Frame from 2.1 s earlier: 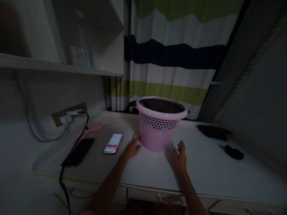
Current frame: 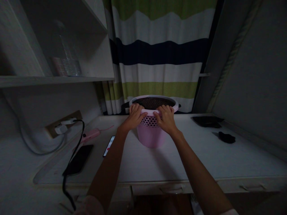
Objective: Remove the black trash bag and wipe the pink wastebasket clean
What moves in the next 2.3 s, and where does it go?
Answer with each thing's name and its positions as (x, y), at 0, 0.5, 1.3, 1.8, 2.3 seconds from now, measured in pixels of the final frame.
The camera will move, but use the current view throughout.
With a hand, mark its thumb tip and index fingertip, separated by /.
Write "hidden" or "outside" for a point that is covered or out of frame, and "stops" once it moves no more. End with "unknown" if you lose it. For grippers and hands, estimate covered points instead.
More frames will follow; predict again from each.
left hand: (147, 113)/(145, 111) (144, 109)/(142, 105) (133, 102)/(132, 100) stops
right hand: (155, 112)/(156, 112) (156, 105)/(156, 104) (173, 101)/(173, 100) stops

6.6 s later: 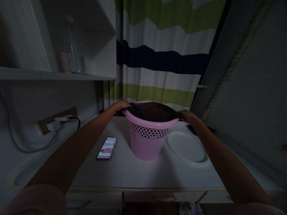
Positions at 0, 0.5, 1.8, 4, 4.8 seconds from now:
left hand: (132, 108)/(130, 109) (129, 100)/(129, 100) (141, 111)/(143, 109) (124, 83)/(123, 89) (131, 80)/(131, 80)
right hand: (176, 115)/(178, 115) (181, 97)/(180, 97) (168, 103)/(167, 103) (180, 90)/(182, 94) (175, 87)/(174, 88)

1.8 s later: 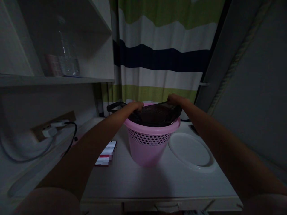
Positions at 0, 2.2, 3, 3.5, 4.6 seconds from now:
left hand: (140, 113)/(142, 111) (119, 85)/(119, 91) (127, 82)/(126, 81) (150, 79)/(150, 78) (158, 92)/(158, 94)
right hand: (168, 104)/(167, 103) (180, 90)/(183, 94) (175, 87)/(174, 88) (158, 85)/(157, 87) (157, 95)/(158, 96)

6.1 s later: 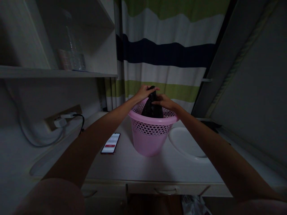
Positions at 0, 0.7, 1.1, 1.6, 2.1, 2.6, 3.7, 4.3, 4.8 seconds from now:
black trash bag: (152, 107) (153, 109) (153, 109) (154, 109) (154, 109) (154, 111) (153, 114) (155, 109) (154, 110)
left hand: (158, 89)/(159, 90) (159, 99)/(158, 98) (156, 99)/(158, 97) (159, 97)/(158, 98) (149, 97)/(147, 101) (143, 104)/(141, 107) (149, 96)/(148, 96) (156, 90)/(156, 94) (152, 98)/(152, 99)
right hand: (151, 104)/(149, 100) (155, 104)/(153, 103) (158, 100)/(156, 99) (157, 99)/(157, 100) (166, 98)/(169, 100) (174, 103)/(178, 102) (174, 92)/(173, 91) (158, 85)/(159, 90) (175, 80)/(176, 83)

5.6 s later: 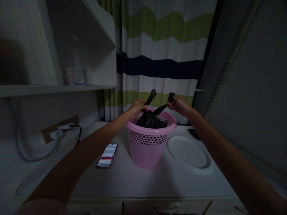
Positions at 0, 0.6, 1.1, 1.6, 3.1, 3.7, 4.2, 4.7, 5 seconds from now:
left hand: (148, 107)/(147, 105) (153, 112)/(152, 114) (150, 108)/(148, 111) (148, 108)/(147, 106) (150, 112)/(149, 111) (149, 113)/(151, 111) (148, 112)/(150, 111) (151, 114)/(152, 112) (148, 115)/(150, 112)

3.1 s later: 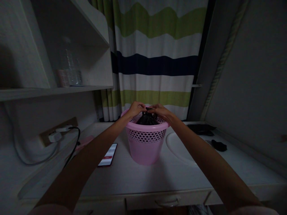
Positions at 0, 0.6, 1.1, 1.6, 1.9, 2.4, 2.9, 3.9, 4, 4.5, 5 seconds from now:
left hand: (147, 110)/(146, 109) (146, 111)/(148, 109) (145, 110)/(146, 109) (148, 112)/(149, 109) (145, 114)/(147, 110) (143, 117)/(147, 116) (149, 115)/(146, 116) (150, 122)/(148, 121) (147, 124)/(148, 123) (143, 111)/(145, 110) (144, 114)/(146, 112)
right hand: (148, 113)/(147, 111) (148, 111)/(147, 109) (149, 114)/(147, 112) (150, 113)/(147, 113) (150, 112)/(150, 115) (153, 110)/(150, 113) (150, 104)/(149, 107) (149, 104)/(149, 107) (149, 107)/(150, 110) (145, 116)/(144, 111) (146, 114)/(147, 112)

